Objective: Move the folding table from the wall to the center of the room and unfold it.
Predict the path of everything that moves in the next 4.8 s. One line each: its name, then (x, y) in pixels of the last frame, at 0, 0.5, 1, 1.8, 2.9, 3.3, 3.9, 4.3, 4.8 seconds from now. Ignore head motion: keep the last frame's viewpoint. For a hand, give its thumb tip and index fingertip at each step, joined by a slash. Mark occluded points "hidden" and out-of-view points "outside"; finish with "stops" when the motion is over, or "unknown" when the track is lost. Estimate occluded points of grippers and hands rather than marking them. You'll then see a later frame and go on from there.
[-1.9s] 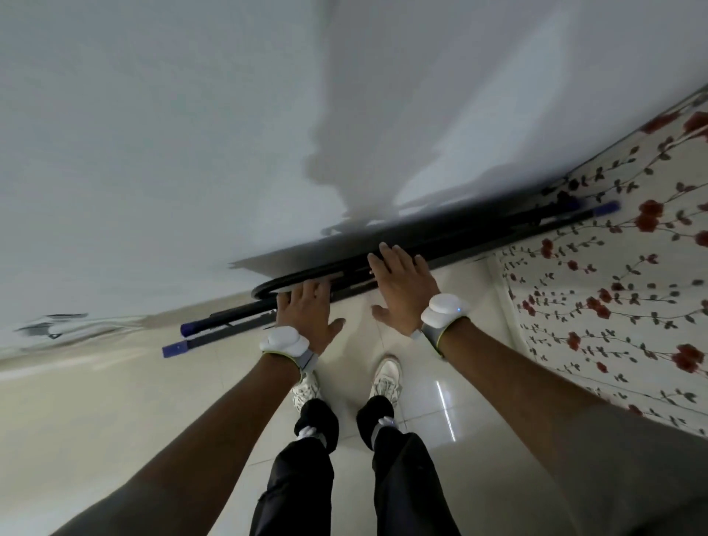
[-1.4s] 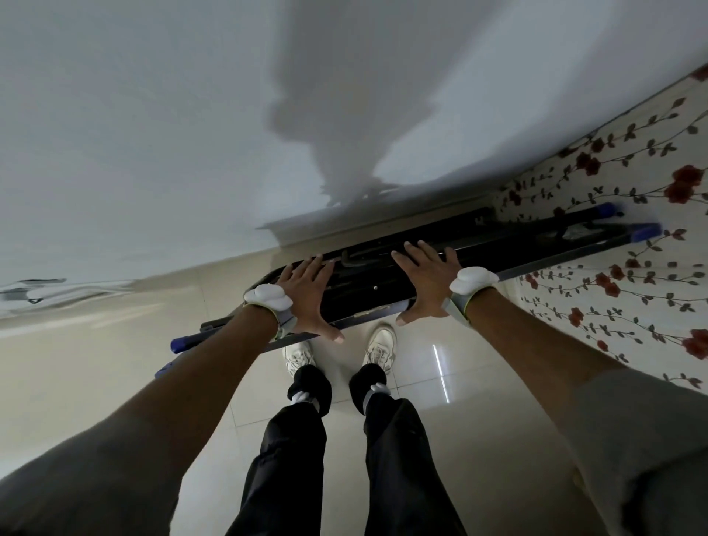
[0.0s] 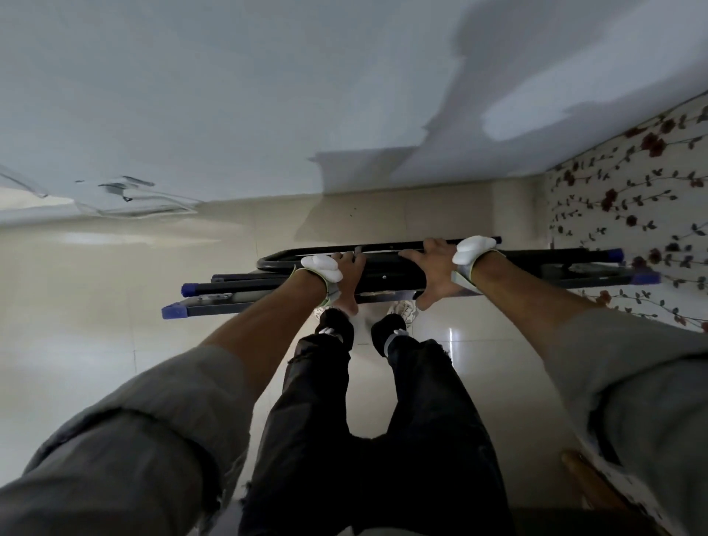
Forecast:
black folding table with blue corners: (389, 282) (236, 370) (84, 412) outside outside outside outside outside outside
left hand: (350, 317)/(359, 254) (199, 413)/(208, 343) (49, 460)/(65, 393) outside outside outside outside outside outside
right hand: (412, 313)/(402, 258) (254, 407)/(257, 340) (75, 447)/(102, 378) outside outside outside outside outside outside

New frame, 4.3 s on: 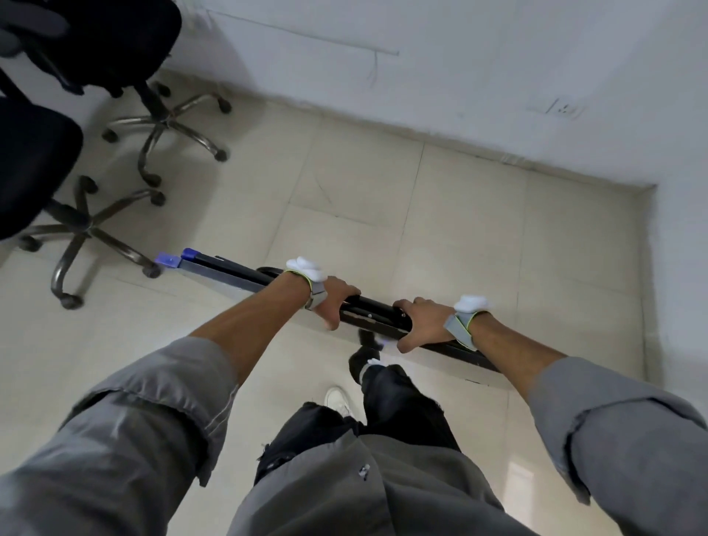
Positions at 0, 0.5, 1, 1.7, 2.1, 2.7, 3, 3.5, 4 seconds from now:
black folding table with blue corners: (374, 317) (365, 213) (391, 178) (390, 145) (378, 159) (363, 170) (367, 164) (375, 175) (379, 175)
left hand: (332, 327)/(355, 293) (350, 210)/(324, 181) (422, 178)/(397, 169) (386, 156)/(394, 140) (358, 156)/(377, 152) (341, 166)/(358, 158) (366, 150)/(354, 145) (365, 157)/(349, 151) (370, 152)/(349, 143)
right hand: (399, 346)/(395, 304) (374, 228)/(391, 218) (385, 152)/(407, 170) (402, 127)/(403, 150) (386, 150)/(382, 161) (371, 155)/(365, 170) (365, 174)/(379, 178) (369, 200)/(379, 188) (371, 205)/(389, 196)

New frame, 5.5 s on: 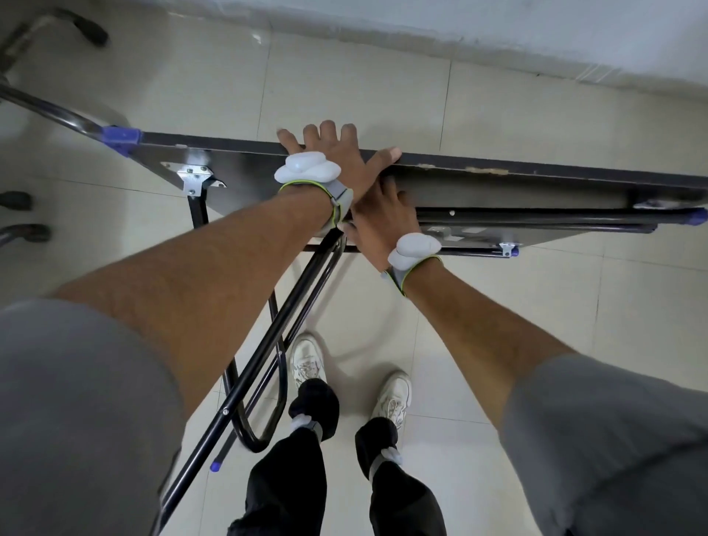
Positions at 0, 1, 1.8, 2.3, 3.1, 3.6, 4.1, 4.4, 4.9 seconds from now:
black folding table with blue corners: (404, 204) (436, 205) (484, 224) (476, 219) (429, 210) (410, 211) (399, 211) (392, 206) (390, 192)
left hand: (392, 154)/(344, 136) (449, 153)/(435, 130) (516, 190)/(461, 145) (516, 189)/(451, 142) (368, 245)/(376, 161) (366, 300)/(338, 227) (317, 311)/(324, 269) (294, 291)/(297, 241) (280, 278)/(279, 230)
right hand: (344, 229)/(358, 198) (345, 302)/(348, 277) (552, 306)/(557, 288) (517, 283)/(517, 275) (442, 226)/(481, 163) (355, 227)/(386, 152) (358, 217)/(390, 148) (359, 210)/(390, 146) (365, 195)/(392, 133)

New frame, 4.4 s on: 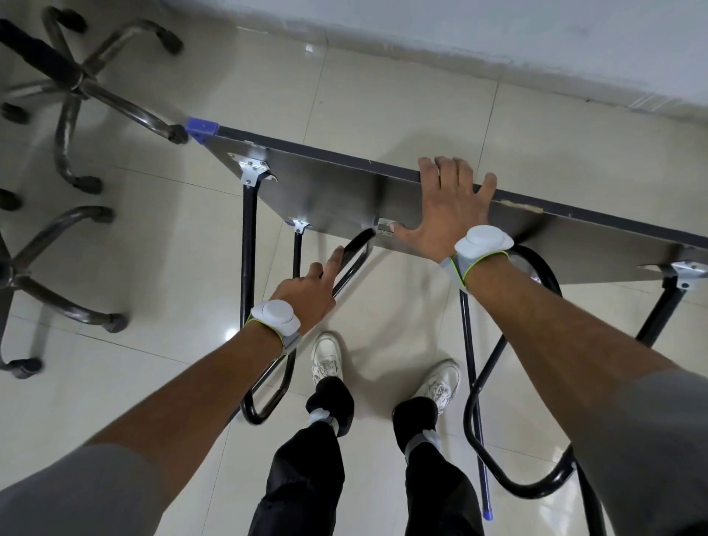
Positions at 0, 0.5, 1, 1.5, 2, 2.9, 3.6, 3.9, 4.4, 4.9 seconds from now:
black folding table with blue corners: (426, 221) (426, 208) (428, 214) (419, 235) (421, 232) (471, 228) (492, 123) outside outside outside
left hand: (326, 291)/(334, 245) (314, 277)/(318, 233) (334, 260)/(329, 221) (368, 271)/(350, 247) (379, 282)/(365, 243) (382, 226)/(403, 207) (345, 95)/(367, 107) outside (405, 214)/outside outside/(372, 383)
right hand: (395, 222)/(430, 165) (401, 209)/(434, 153) (402, 231)/(429, 177) (415, 229)/(406, 209) (419, 238)/(409, 215) (576, 274)/(561, 259) (647, 164)/(611, 139) outside outside outside

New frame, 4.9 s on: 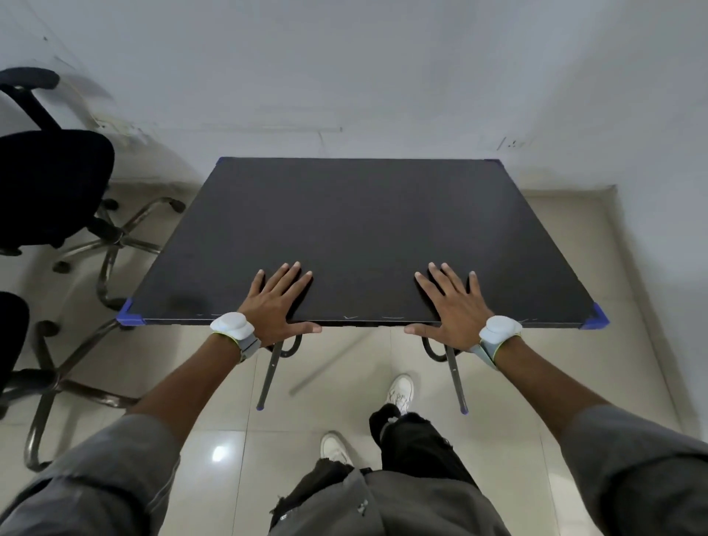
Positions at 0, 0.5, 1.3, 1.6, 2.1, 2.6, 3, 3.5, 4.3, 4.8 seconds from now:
black folding table with blue corners: (361, 232) (355, 301) (356, 279) (362, 236) (362, 198) (357, 193) (355, 194) (350, 186) (345, 190) (345, 190)
left hand: (318, 328)/(307, 272) (283, 441)/(295, 377) (317, 382)/(281, 321) (324, 333)/(289, 278) (328, 292)/(294, 242) (320, 286)/(291, 235) (323, 293)/(289, 243) (316, 282)/(287, 234) (315, 274)/(288, 227) (353, 300)/(329, 254)
right hand: (407, 327)/(421, 275) (397, 450)/(415, 385) (406, 384)/(439, 329) (408, 332)/(438, 282) (407, 285)/(434, 241) (404, 281)/(431, 235) (394, 295)/(420, 249) (398, 284)/(418, 240) (398, 278)/(417, 236) (397, 310)/(418, 267)

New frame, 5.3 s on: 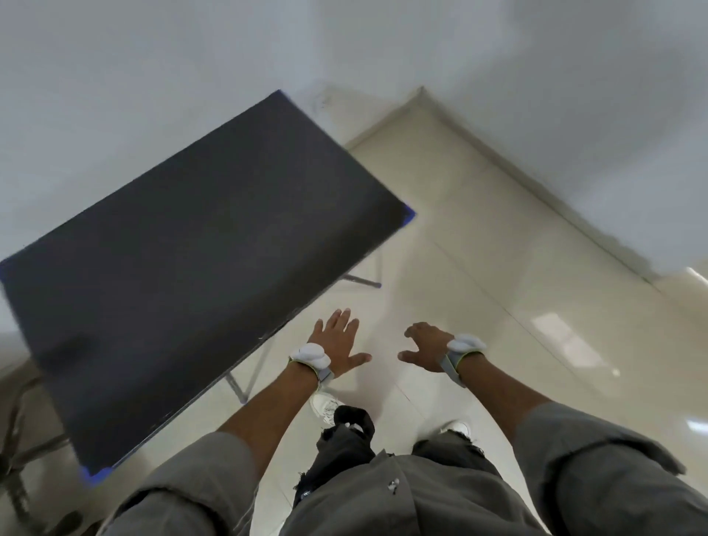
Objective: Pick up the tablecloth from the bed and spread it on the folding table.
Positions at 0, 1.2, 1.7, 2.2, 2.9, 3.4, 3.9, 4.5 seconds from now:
left hand: (369, 354)/(354, 318) outside outside outside unknown
right hand: (402, 353)/(411, 331) outside outside outside unknown

